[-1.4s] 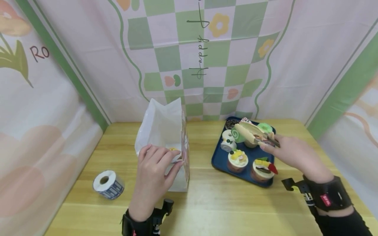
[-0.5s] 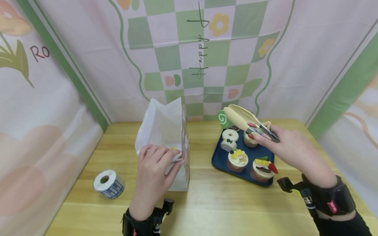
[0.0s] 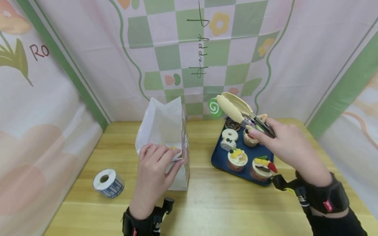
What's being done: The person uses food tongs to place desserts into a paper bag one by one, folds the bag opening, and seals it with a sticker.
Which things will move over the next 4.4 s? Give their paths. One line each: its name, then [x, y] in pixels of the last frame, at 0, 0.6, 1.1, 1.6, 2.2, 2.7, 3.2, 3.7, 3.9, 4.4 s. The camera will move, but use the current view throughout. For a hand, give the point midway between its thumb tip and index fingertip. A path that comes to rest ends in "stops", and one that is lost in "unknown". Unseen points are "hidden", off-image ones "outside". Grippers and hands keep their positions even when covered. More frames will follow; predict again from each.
cream-tipped food tongs: [244, 115] [230, 115] [214, 117] [203, 123] [204, 124] [228, 119] [237, 122] [243, 127] [244, 131] [247, 136]
green swirl roll cake: [216, 107] [201, 105] [182, 107] [169, 114] hidden hidden hidden hidden hidden hidden
right hand: [264, 131] [249, 135] [234, 139] [224, 143] [222, 142] [245, 139] [253, 140] [259, 140] [260, 143] [261, 143]

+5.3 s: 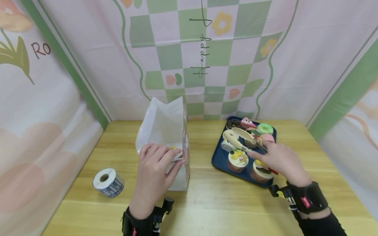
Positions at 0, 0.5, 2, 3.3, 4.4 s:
cream-tipped food tongs: [248, 142] [247, 143] [244, 144] [244, 126] [223, 120]
white decorated roll cake: [227, 145] [227, 145] [228, 145] [220, 119] [194, 104]
right hand: [261, 152] [260, 155] [257, 148] [260, 132] [241, 136]

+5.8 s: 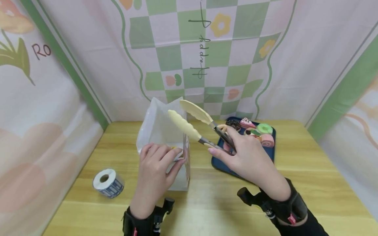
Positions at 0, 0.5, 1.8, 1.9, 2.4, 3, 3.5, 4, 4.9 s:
cream-tipped food tongs: [204, 129] [230, 128] [268, 135] [269, 135] [265, 138] [267, 141] [267, 143] stops
right hand: [223, 147] [245, 146] [279, 150] [282, 147] [278, 147] [278, 150] [277, 153] [280, 150] [280, 150]

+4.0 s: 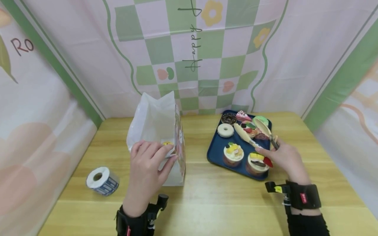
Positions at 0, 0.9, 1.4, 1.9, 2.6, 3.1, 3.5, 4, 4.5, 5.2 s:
cream-tipped food tongs: [262, 138] [261, 138] [263, 137] [266, 134] [263, 131] [258, 125] [251, 121] [242, 116] [227, 114] [203, 117]
fruit cupcake with green leaves: [247, 131] [247, 131] [248, 129] [249, 126] [244, 121] [238, 115] [229, 109] [219, 103] [203, 100] [176, 104]
right hand: [275, 143] [275, 143] [275, 143] [277, 142] [277, 137] [274, 131] [268, 126] [258, 122] [244, 123] [220, 132]

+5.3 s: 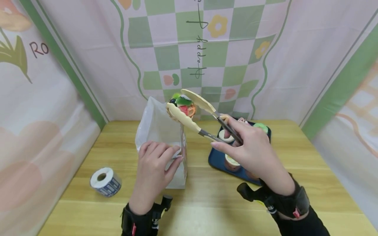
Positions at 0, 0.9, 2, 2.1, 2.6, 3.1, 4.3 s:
cream-tipped food tongs: [207, 122] [192, 129] [198, 126] [202, 126] [234, 126] [248, 131] [259, 136]
fruit cupcake with green leaves: [182, 108] [167, 117] [177, 141] stops
left hand: [187, 155] [188, 156] [187, 155] [187, 155] [188, 155] [188, 156] [190, 163]
right hand: [222, 133] [208, 137] [213, 138] [217, 139] [244, 137] [262, 140] [272, 142]

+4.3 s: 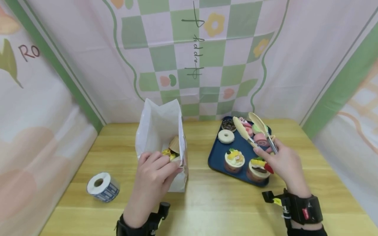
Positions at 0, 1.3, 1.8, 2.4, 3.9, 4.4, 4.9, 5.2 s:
cream-tipped food tongs: [259, 137] [273, 143] [273, 146] [273, 147] [274, 140] [272, 137] [268, 136] [267, 135]
pink swirl roll cake: [261, 140] [261, 140] [261, 140] [264, 141] [265, 129] [262, 124] [257, 120] [255, 119]
left hand: [188, 169] [185, 166] [185, 166] [186, 165] stops
right hand: [273, 143] [284, 155] [283, 155] [282, 159] [285, 154] [283, 153] [280, 151] [280, 152]

